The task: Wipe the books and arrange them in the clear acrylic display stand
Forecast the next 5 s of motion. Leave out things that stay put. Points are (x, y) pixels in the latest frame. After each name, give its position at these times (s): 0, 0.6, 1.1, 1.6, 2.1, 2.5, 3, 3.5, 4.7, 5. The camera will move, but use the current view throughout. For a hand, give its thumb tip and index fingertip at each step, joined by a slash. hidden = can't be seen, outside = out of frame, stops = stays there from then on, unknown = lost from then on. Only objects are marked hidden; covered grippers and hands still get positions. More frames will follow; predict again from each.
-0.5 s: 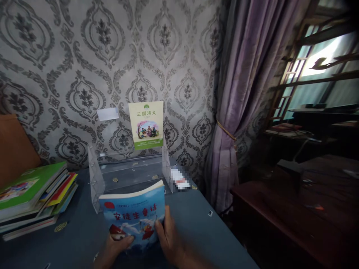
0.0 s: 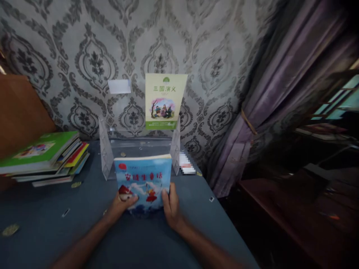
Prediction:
blue Andersen's Fairy Tales book: (144, 187) (145, 191) (147, 191) (146, 191) (145, 190) (146, 189) (137, 182) (110, 83) (115, 95) (118, 105)
left hand: (137, 198)/(132, 198) (135, 193)/(132, 190) (135, 194)/(134, 189) (135, 194)/(134, 188) (135, 194)/(134, 189) (132, 190)/(132, 188) (118, 176)/(127, 170) (89, 83)/(94, 84) (99, 94)/(102, 91) (103, 101)/(105, 99)
right hand: (163, 191)/(159, 189) (163, 191)/(159, 187) (162, 193)/(162, 187) (162, 192)/(160, 187) (162, 192)/(160, 186) (162, 192)/(160, 186) (155, 180)/(152, 184) (131, 87)/(140, 96) (134, 94)/(132, 97) (136, 102)/(134, 102)

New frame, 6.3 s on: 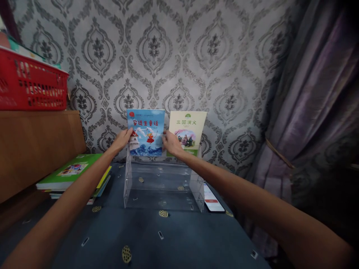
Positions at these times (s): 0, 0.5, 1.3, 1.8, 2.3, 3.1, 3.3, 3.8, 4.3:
blue Andersen's Fairy Tales book: (146, 134) (146, 134) (146, 134) (155, 113) (182, 118) (185, 122) (184, 119) (182, 119) (183, 123)
left hand: (134, 128)/(133, 137) (133, 127)/(133, 136) (135, 129)/(134, 132) (140, 108)/(137, 117) (169, 112)/(168, 114) (175, 117)/(173, 120) (173, 114)/(171, 117) (172, 113)/(170, 117) (173, 118)/(169, 123)
right hand: (163, 136)/(161, 134) (164, 140)/(161, 137) (163, 138)/(161, 133) (175, 121)/(173, 116) (200, 121)/(200, 118) (200, 123)/(203, 123) (199, 120)/(200, 120) (197, 119)/(197, 119) (197, 125)/(199, 125)

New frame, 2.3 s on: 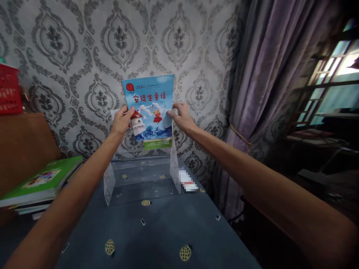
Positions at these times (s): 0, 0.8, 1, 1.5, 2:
left hand: (135, 106)/(136, 108) (145, 110)/(144, 113) (143, 108)/(143, 111) (142, 107)/(142, 111) (144, 112)/(141, 117)

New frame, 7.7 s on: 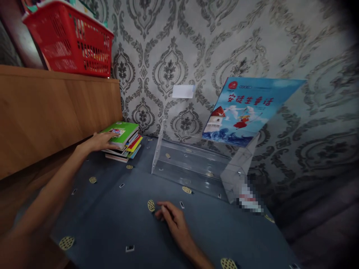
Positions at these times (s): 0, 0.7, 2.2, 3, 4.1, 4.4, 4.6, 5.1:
bright green Journey to the West book: (117, 133) (118, 133) (125, 149) (124, 173) (160, 224) (174, 243) (178, 247) (184, 245)
left hand: (117, 147)/(119, 135) (121, 143)/(119, 135) (119, 169)/(123, 161) (103, 155)/(106, 158) (134, 193)/(135, 192) (148, 210)/(148, 201) (160, 218)/(160, 209) (170, 214)/(172, 204)
right hand: (162, 205)/(154, 205) (162, 208)/(153, 207) (140, 155)/(137, 157) (134, 175)/(137, 173) (200, 243)/(192, 227) (226, 246)/(220, 231) (225, 253)/(218, 235) (213, 215)/(212, 207)

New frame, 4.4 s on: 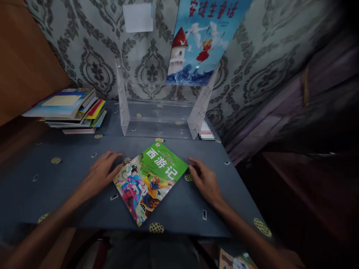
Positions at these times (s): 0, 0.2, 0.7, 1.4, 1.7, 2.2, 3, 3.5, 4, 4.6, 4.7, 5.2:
bright green Journey to the West book: (150, 179) (153, 180) (158, 178) (164, 177) (155, 174) (149, 176) (151, 176) (151, 175) (154, 176) (152, 176) stops
left hand: (123, 166)/(124, 159) (137, 167)/(138, 161) (146, 162)/(148, 155) (182, 174)/(186, 167) (175, 178)/(173, 178) (172, 162)/(172, 149) (171, 158)/(172, 144) (173, 165)/(174, 147) (162, 185)/(169, 164) (162, 212)/(165, 185) (163, 211)/(165, 185) (157, 211)/(161, 194)
right hand: (189, 167)/(186, 160) (188, 171)/(184, 162) (180, 150)/(180, 145) (189, 143)/(185, 143) (187, 145)/(182, 145) (183, 147)/(179, 147) (183, 148)/(178, 148) (185, 154)/(177, 150) (176, 161)/(170, 160) (159, 158)/(155, 150) (159, 159)/(155, 150) (163, 170)/(155, 170)

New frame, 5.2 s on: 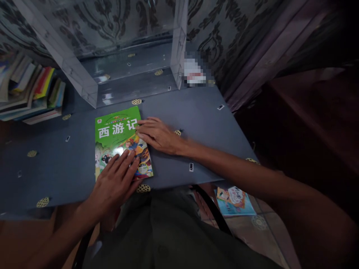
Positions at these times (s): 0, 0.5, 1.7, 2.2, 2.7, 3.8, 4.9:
bright green Journey to the West book: (122, 145) (122, 147) (118, 147) (115, 118) (124, 135) (130, 137) (132, 135)
left hand: (140, 176)/(142, 159) (136, 176)/(142, 161) (109, 121)/(109, 116) (2, 103)/(46, 91) (95, 146)/(109, 141) (148, 115)/(149, 104) (153, 110)/(150, 110)
right hand: (138, 135)/(133, 137) (148, 143)/(145, 151) (148, 185)/(150, 175) (140, 158)/(132, 143) (148, 142)/(138, 127) (156, 123)/(151, 106) (159, 123)/(152, 106)

